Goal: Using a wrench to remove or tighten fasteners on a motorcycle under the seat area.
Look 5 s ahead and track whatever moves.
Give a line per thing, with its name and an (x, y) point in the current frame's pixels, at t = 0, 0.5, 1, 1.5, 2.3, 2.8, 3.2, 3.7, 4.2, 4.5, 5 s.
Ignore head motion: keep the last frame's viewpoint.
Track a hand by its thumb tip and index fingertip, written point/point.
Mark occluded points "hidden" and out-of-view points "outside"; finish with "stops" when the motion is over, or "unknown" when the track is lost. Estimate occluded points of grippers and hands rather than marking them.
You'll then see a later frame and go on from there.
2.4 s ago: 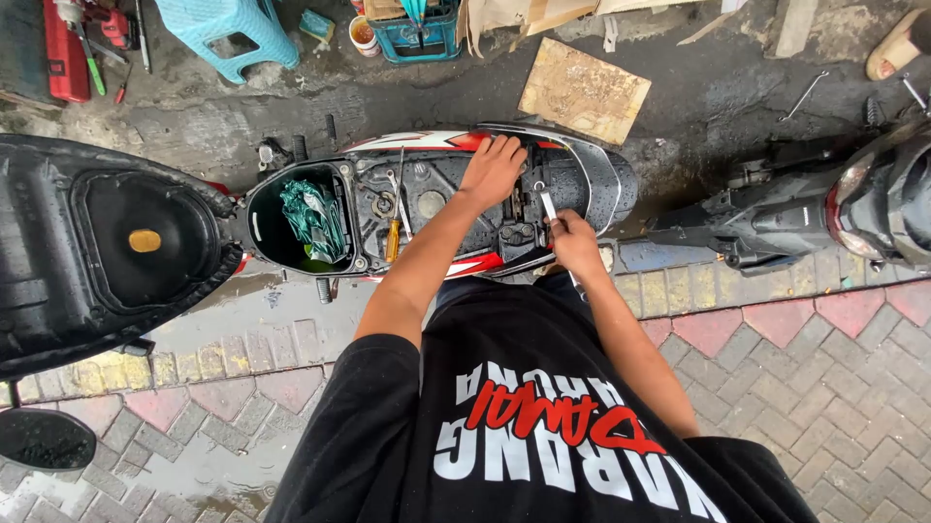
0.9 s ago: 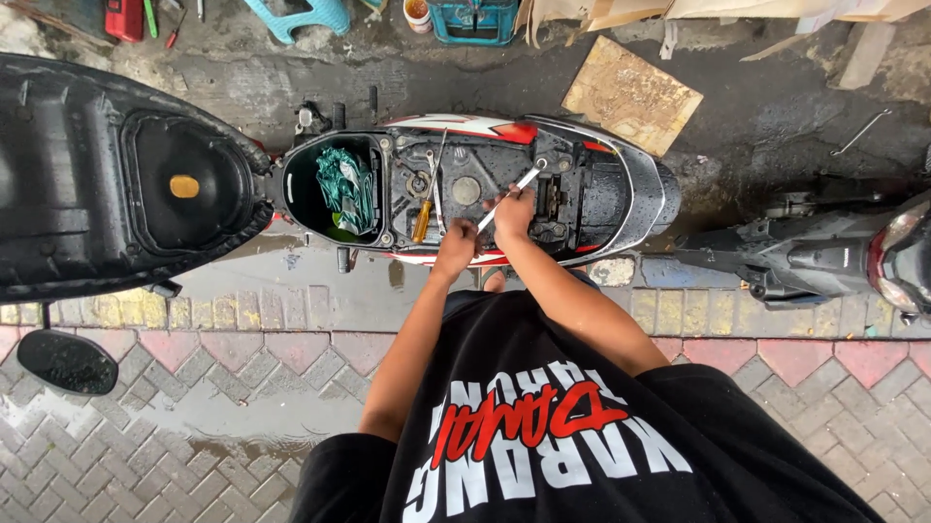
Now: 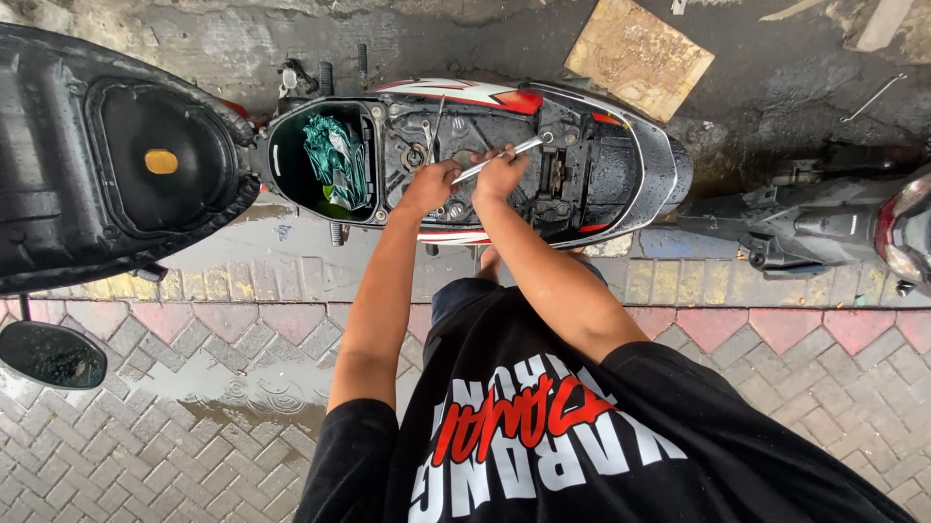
long silver double-ended ring wrench: (495, 160) (497, 161) (499, 162) (554, 183) (618, 219) (624, 255) (632, 229) (606, 226) stops
left hand: (456, 167)/(462, 170) (460, 170)/(466, 173) (460, 178)/(456, 187) (567, 233)/(557, 239) (544, 143)/(546, 131) (554, 138)/(545, 140) (551, 140)/(546, 136) stops
right hand: (513, 149)/(507, 144) (517, 149)/(508, 145) (497, 148)/(482, 165) (549, 194)/(537, 198) (621, 233)/(604, 232) (623, 270)/(608, 265) (635, 246)/(618, 242) (607, 240)/(591, 235) stops

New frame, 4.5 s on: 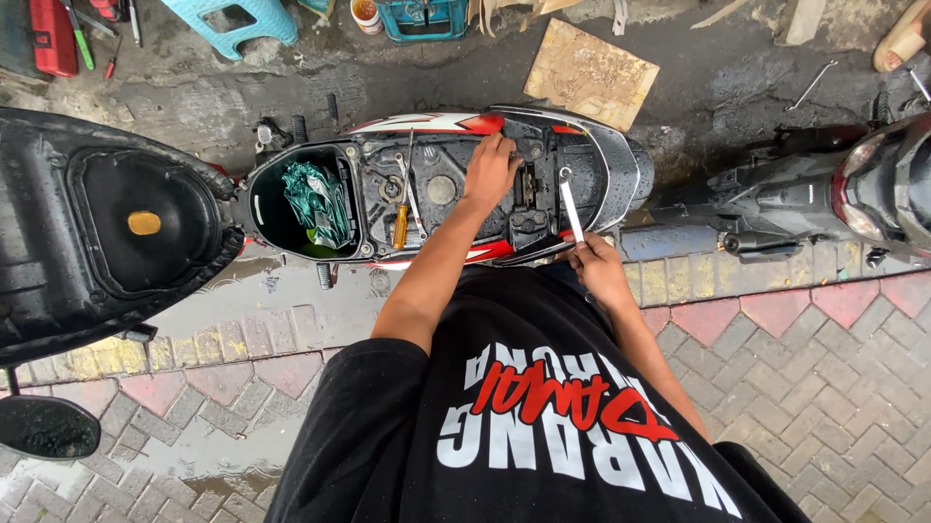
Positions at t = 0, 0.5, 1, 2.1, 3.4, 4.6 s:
long silver double-ended ring wrench: (576, 231) (579, 232) (580, 234) (573, 255) (589, 247) (592, 251)
left hand: (519, 157)/(512, 150) (515, 157)/(511, 152) (518, 156)/(508, 153) (519, 218)/(525, 215) (538, 218)/(537, 211) (533, 154)/(532, 147)
right hand: (581, 242)/(566, 239) (582, 243)/(567, 240) (582, 243)/(567, 242) (579, 258)/(567, 260) (596, 255)/(588, 251) (597, 259)/(592, 255)

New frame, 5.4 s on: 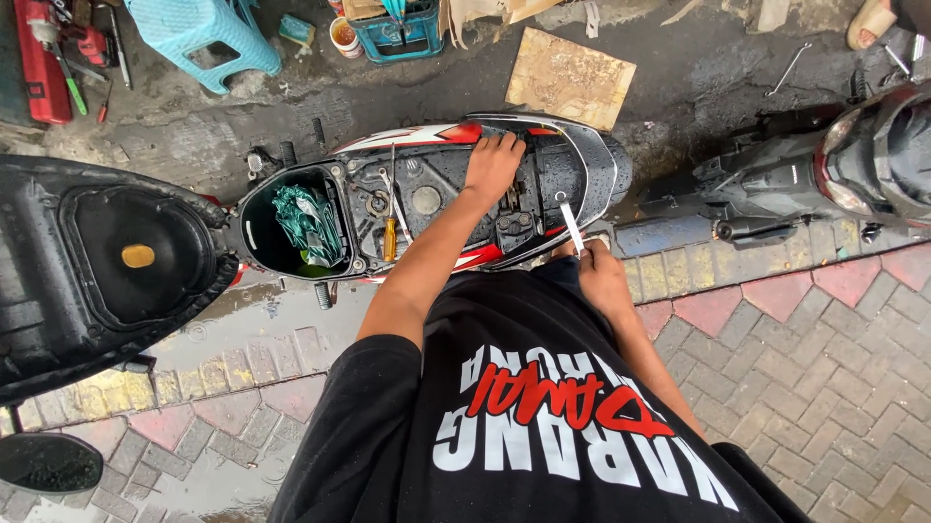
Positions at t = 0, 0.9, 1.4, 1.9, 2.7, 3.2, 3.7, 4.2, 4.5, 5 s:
long silver double-ended ring wrench: (579, 245) (562, 254) (568, 292) (623, 423) (568, 449) (549, 379) (562, 374) (579, 329) (578, 247) (541, 235)
left hand: (512, 150)/(516, 148) (476, 227)/(485, 219) (472, 253)/(484, 248) (498, 327)/(500, 327) (404, 416)/(415, 392) (349, 428)/(364, 417) (425, 373)/(436, 376) (468, 307)/(481, 298) (478, 221)/(490, 223) (496, 224)/(501, 211)
right hand: (585, 252)/(580, 250) (565, 257)/(560, 257) (569, 295)/(569, 293) (619, 420)/(613, 422) (563, 447)/(562, 441) (531, 376)/(530, 360) (545, 377)/(543, 357) (571, 329)/(558, 304) (564, 244)/(560, 226) (538, 239)/(537, 226)

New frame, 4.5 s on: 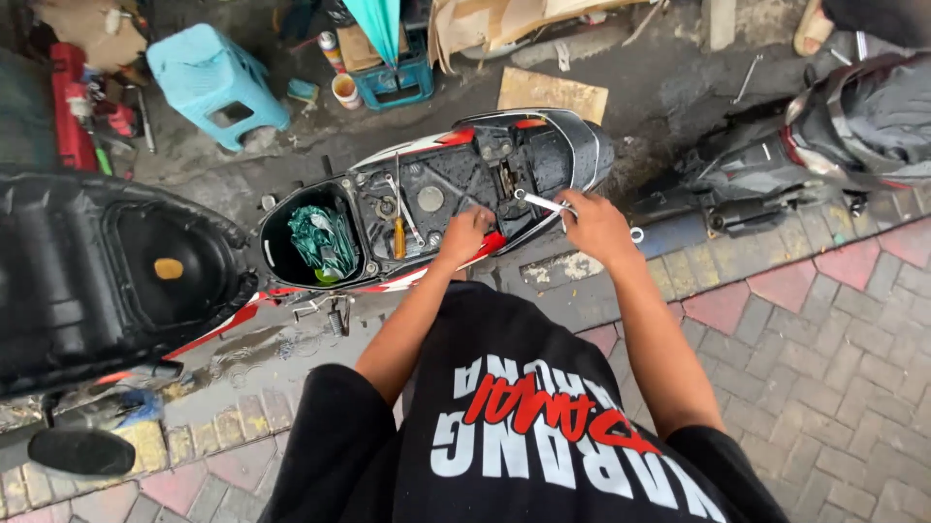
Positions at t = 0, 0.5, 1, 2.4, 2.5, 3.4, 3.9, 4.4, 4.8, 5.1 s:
long silver double-ended ring wrench: (576, 214) (542, 223) (533, 229) (486, 264) (478, 249) (436, 209) (458, 176) (473, 160) (478, 159) (493, 156)
left hand: (481, 212)/(492, 215) (498, 221)/(502, 209) (493, 217)/(500, 206) (500, 227)/(500, 207) (495, 224)/(501, 206) (481, 216)/(496, 210) (492, 200)/(474, 192) (495, 204)/(474, 179) (496, 202)/(475, 178) (500, 205)/(487, 179)
right hand: (563, 213)/(557, 197) (539, 220)/(536, 210) (533, 225)/(528, 213) (479, 290)/(483, 291) (477, 292)/(480, 294) (497, 285)/(496, 288) (500, 282)/(500, 285) stops

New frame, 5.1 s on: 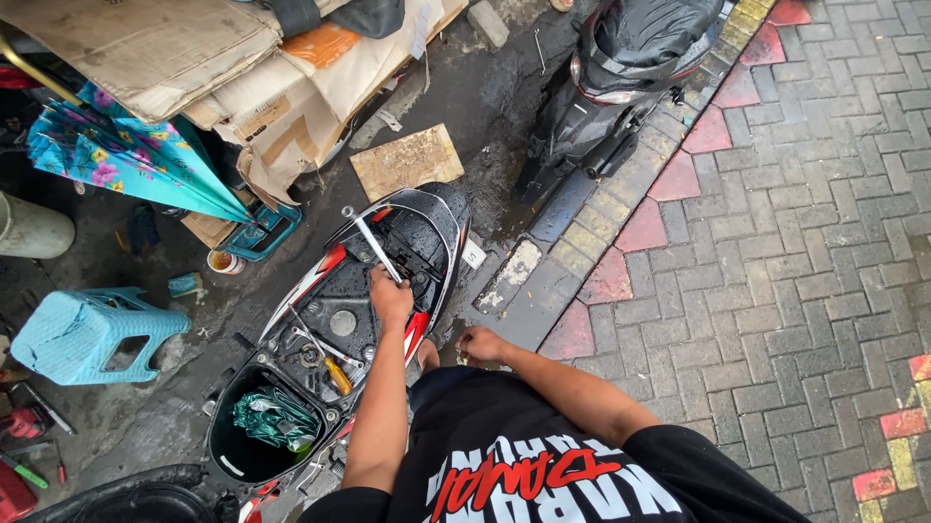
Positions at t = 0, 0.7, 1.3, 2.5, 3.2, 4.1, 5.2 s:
long silver double-ended ring wrench: (375, 248) (451, 253) (467, 290) (408, 324) (357, 290) (387, 246) (423, 242)
left hand: (408, 283)/(383, 269) (424, 289)/(426, 266) (425, 289)/(426, 271) (406, 313)/(410, 282) (397, 288)/(396, 279) (405, 282)/(393, 271) (407, 279)/(407, 266)
right hand: (455, 344)/(458, 345) (465, 257)/(470, 248) (482, 301)/(485, 292) (434, 332)/(436, 317) (356, 274)/(354, 264) (375, 240)/(384, 234) (436, 243)/(427, 231)

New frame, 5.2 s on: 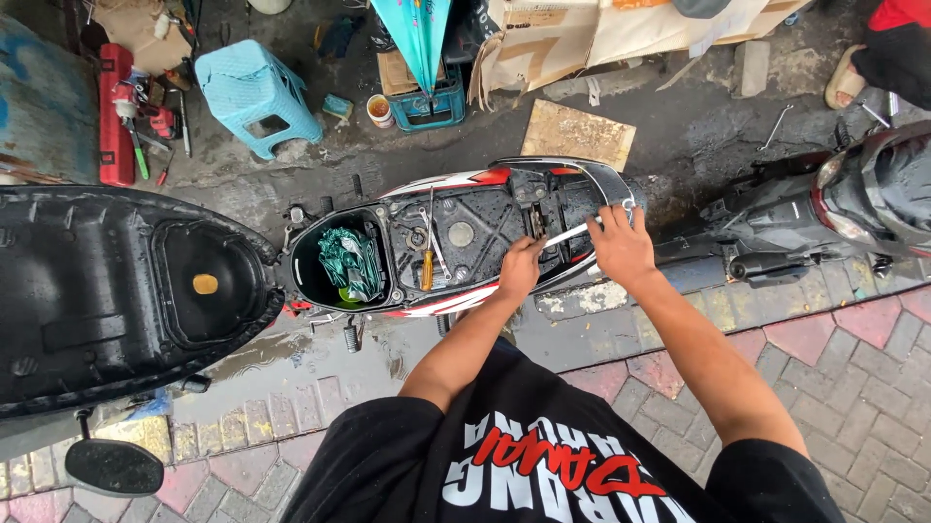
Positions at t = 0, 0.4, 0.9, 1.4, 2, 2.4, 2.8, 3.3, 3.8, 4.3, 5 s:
long silver double-ended ring wrench: (579, 228) (587, 258) (542, 300) (501, 286) (483, 256) (464, 230) (498, 198) (557, 203) (568, 212) (564, 209) (576, 246)
left hand: (538, 246)/(545, 236) (540, 249)/(550, 244) (532, 260)/(546, 252) (525, 266)/(525, 242) (443, 247)/(438, 254) (446, 217)/(440, 219) (497, 168)/(490, 169) (586, 166)/(585, 157) (588, 182)/(586, 168) (545, 240)/(539, 227) (534, 258)/(533, 248)
right hand: (592, 238)/(593, 223) (600, 263)/(610, 256) (543, 319)/(547, 316) (468, 300)/(476, 301) (449, 260)/(450, 266) (491, 235)/(500, 224) (500, 208)/(506, 190) (586, 198)/(592, 179) (597, 192)/(598, 166) (583, 181)/(588, 173) (620, 236)/(630, 234)

